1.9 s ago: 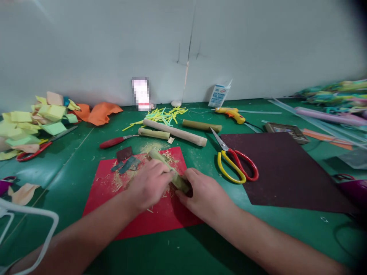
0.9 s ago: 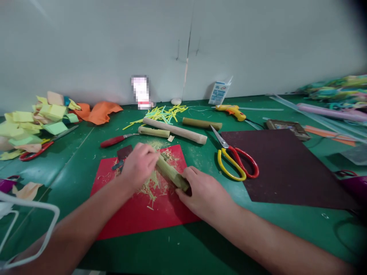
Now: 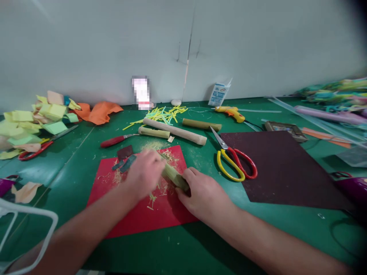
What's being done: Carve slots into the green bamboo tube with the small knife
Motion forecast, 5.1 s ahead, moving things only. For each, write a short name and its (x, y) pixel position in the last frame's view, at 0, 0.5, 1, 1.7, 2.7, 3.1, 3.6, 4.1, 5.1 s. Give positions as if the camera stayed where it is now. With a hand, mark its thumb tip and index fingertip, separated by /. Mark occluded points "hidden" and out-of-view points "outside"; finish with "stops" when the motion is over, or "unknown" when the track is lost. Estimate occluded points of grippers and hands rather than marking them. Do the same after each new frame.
small sandpaper scrap: hidden (155, 155) (156, 154) (158, 153) (154, 151) hidden hidden hidden (168, 167)
left hand: (164, 164)/(164, 167) (161, 160)/(160, 164) (165, 166)/(166, 168) (159, 158)/(162, 158) (153, 153)/(156, 149) (162, 161)/(162, 164) (164, 166)/(164, 170) (161, 160)/(161, 164) (162, 162)/(162, 165)

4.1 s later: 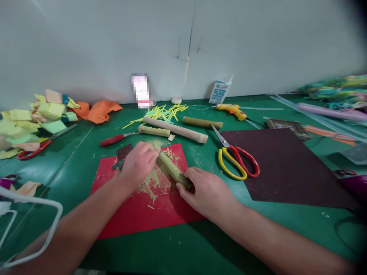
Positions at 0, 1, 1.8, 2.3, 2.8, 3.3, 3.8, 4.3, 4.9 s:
small sandpaper scrap: hidden (169, 166) (152, 149) (153, 151) (153, 153) (157, 152) (154, 150) (168, 165) (170, 168)
left hand: (162, 160)/(162, 164) (163, 162)/(163, 165) (151, 147)/(153, 146) (152, 151)/(153, 147) (152, 153)/(157, 150) (159, 159)/(159, 163) (159, 159)/(159, 163) (162, 164)/(161, 168) (161, 162)/(161, 166)

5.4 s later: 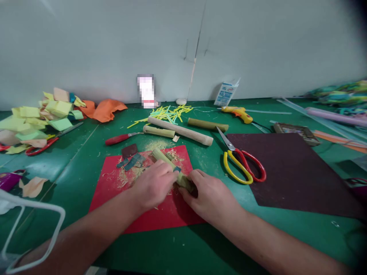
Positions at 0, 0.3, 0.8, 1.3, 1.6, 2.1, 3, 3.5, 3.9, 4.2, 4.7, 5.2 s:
small sandpaper scrap: (177, 170) (178, 169) (171, 162) (162, 151) (161, 151) (179, 168) (163, 155) (165, 158) (161, 155) (156, 152) stops
left hand: (169, 167)/(168, 172) (170, 167)/(170, 170) (167, 162)/(166, 167) (164, 158)/(163, 162) (160, 153)/(162, 156) (175, 170)/(173, 174) (162, 154)/(165, 156) (161, 157)/(164, 152) (162, 158)/(160, 153) (157, 154)/(149, 157) (158, 151)/(156, 151) (157, 154)/(157, 152)

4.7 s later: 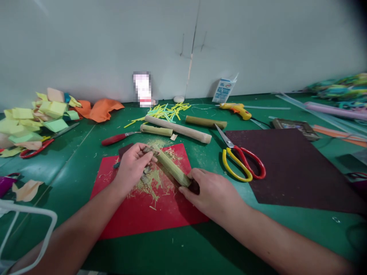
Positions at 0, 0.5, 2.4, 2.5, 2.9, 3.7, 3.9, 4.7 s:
small sandpaper scrap: (153, 152) (152, 154) (165, 160) (167, 163) (172, 168) (184, 182) hidden hidden
left hand: (154, 151)/(153, 152) (154, 154)/(155, 152) (168, 168)/(170, 171) unknown

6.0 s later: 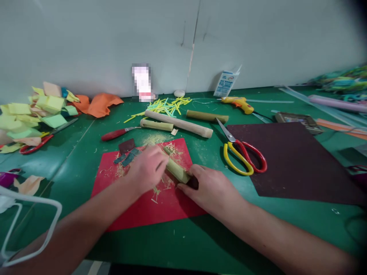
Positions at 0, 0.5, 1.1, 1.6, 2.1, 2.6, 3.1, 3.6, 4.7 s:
slotted green bamboo tube: (174, 167) (168, 162) (172, 164) stops
small sandpaper scrap: (167, 151) (185, 179) hidden hidden (154, 147) hidden hidden hidden hidden
left hand: (173, 168)/(173, 172) (176, 173)/(175, 177) (162, 155)/(162, 160) (169, 167)/(171, 169) (157, 151)/(159, 153) (162, 157)/(163, 161) (163, 156)/(163, 161) (166, 160)/(167, 164) (164, 157)/(163, 164)

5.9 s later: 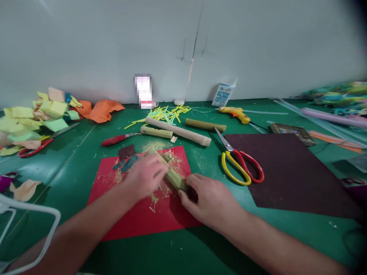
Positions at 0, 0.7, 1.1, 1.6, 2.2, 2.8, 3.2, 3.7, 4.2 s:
left hand: (167, 169)/(167, 172) (157, 157)/(158, 158) (163, 165)/(165, 167) (156, 156)/(157, 159) (162, 163)/(163, 164) (160, 159)/(161, 161) (159, 159)/(160, 161) (158, 161)/(158, 165) (155, 153)/(156, 150)

